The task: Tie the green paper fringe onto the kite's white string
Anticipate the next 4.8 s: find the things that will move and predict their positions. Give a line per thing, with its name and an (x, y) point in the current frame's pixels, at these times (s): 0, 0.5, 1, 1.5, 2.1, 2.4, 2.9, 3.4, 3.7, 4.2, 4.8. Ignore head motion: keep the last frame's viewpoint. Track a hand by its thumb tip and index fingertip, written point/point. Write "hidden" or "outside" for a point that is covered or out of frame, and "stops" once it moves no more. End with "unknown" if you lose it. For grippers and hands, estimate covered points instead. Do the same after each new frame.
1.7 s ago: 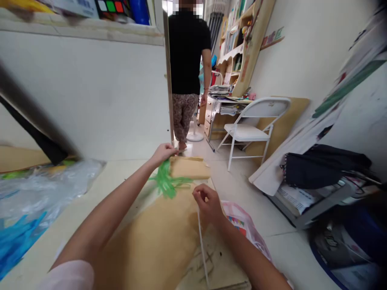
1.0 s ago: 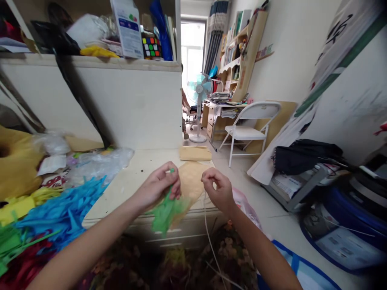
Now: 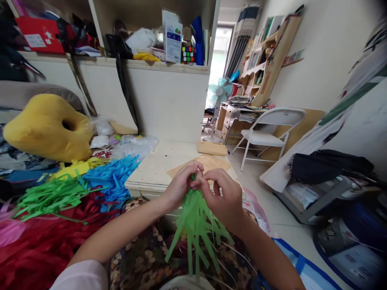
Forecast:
green paper fringe tassel: (195, 219) (196, 218) (204, 214) (207, 209) (223, 216) (220, 217) (220, 218) (224, 222) (221, 228) (202, 233) (198, 226)
white kite string: (214, 238) (219, 240) (219, 219) (220, 218) (243, 230) (242, 237) (237, 225) (245, 230) (242, 232) (223, 226) (209, 214)
left hand: (199, 166)/(202, 169) (202, 168)/(204, 168) (211, 166)/(209, 169) (215, 167)/(216, 174) (225, 171)/(229, 175) (226, 172)/(228, 176) (230, 176)/(229, 182) (233, 194)/(232, 190) (231, 200)/(230, 196) (222, 195)/(218, 200) (202, 173)/(199, 178)
right hand: (204, 179)/(201, 183) (205, 177)/(201, 180) (209, 173)/(204, 175) (219, 172)/(216, 174) (230, 178)/(224, 176) (228, 177)/(223, 177) (231, 182)/(225, 177) (234, 190)/(236, 192) (232, 197)/(233, 197) (219, 199)/(221, 196) (201, 191)/(199, 181)

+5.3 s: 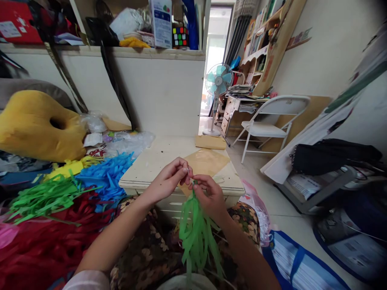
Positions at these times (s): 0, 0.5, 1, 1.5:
green paper fringe tassel: (195, 226) (191, 218) (192, 224) (174, 213)
white kite string: (209, 226) (212, 234) (210, 230) (204, 222)
left hand: (190, 167)/(188, 172) (187, 167)/(185, 170) (187, 162)/(185, 163) (175, 156)/(177, 152)

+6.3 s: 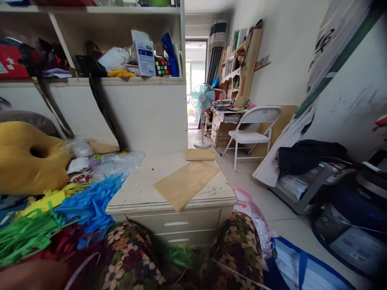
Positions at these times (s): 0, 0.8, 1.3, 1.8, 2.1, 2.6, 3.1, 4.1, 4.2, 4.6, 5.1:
white kite string: hidden (159, 222) (152, 232) (150, 231) (152, 232) (154, 234) (159, 232) (136, 271) (136, 270) (136, 270) (140, 267)

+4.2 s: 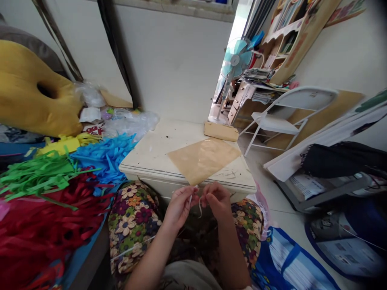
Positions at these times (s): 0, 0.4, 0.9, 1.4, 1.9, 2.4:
white kite string: (151, 238) (151, 237) (155, 235) (158, 231) (158, 230) (180, 205)
left hand: (196, 187)/(196, 189) (192, 186)/(192, 187) (191, 185)/(191, 187) (195, 187)/(195, 188) (195, 190)/(196, 189) (187, 187)/(192, 182)
right hand: (207, 195)/(208, 197) (202, 187)/(202, 185) (194, 189)/(195, 190) (196, 186)/(197, 187) (196, 188)/(195, 184) (194, 189)/(193, 190)

